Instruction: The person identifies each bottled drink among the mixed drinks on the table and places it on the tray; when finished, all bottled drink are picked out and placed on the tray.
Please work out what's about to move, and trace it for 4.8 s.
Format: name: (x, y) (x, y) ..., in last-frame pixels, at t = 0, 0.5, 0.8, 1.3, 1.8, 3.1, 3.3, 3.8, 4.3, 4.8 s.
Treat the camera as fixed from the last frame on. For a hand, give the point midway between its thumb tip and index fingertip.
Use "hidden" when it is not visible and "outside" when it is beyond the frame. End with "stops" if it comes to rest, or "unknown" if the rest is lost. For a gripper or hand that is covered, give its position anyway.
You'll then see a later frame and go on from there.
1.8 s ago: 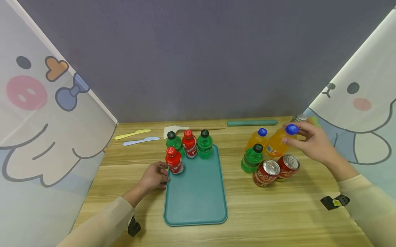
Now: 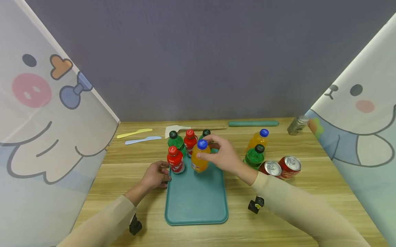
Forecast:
orange soda bottle with blue cap: (200, 157) (194, 162) stops
right hand: (198, 150) (189, 156) (188, 156) (190, 158) (203, 163) (262, 149) (261, 151) (259, 152) (258, 154) (254, 148)

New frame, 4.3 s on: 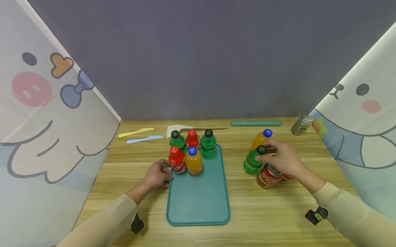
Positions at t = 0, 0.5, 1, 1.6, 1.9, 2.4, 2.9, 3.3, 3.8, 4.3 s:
green soda bottle with black cap: (254, 161) (252, 155) (234, 152) (214, 161) stops
right hand: (261, 154) (258, 148) (236, 145) (213, 154) (210, 156) (209, 156) (220, 156) (249, 137) (270, 132) (267, 137)

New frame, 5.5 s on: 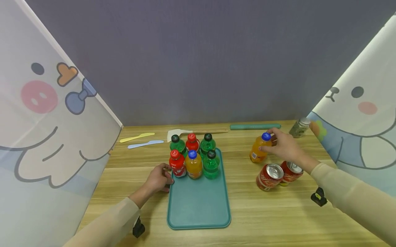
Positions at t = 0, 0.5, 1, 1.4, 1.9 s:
orange soda bottle with blue cap: (260, 148) (260, 143) (250, 146) (230, 162) (199, 183)
right hand: (266, 143) (266, 137) (254, 141) (232, 159) (198, 181)

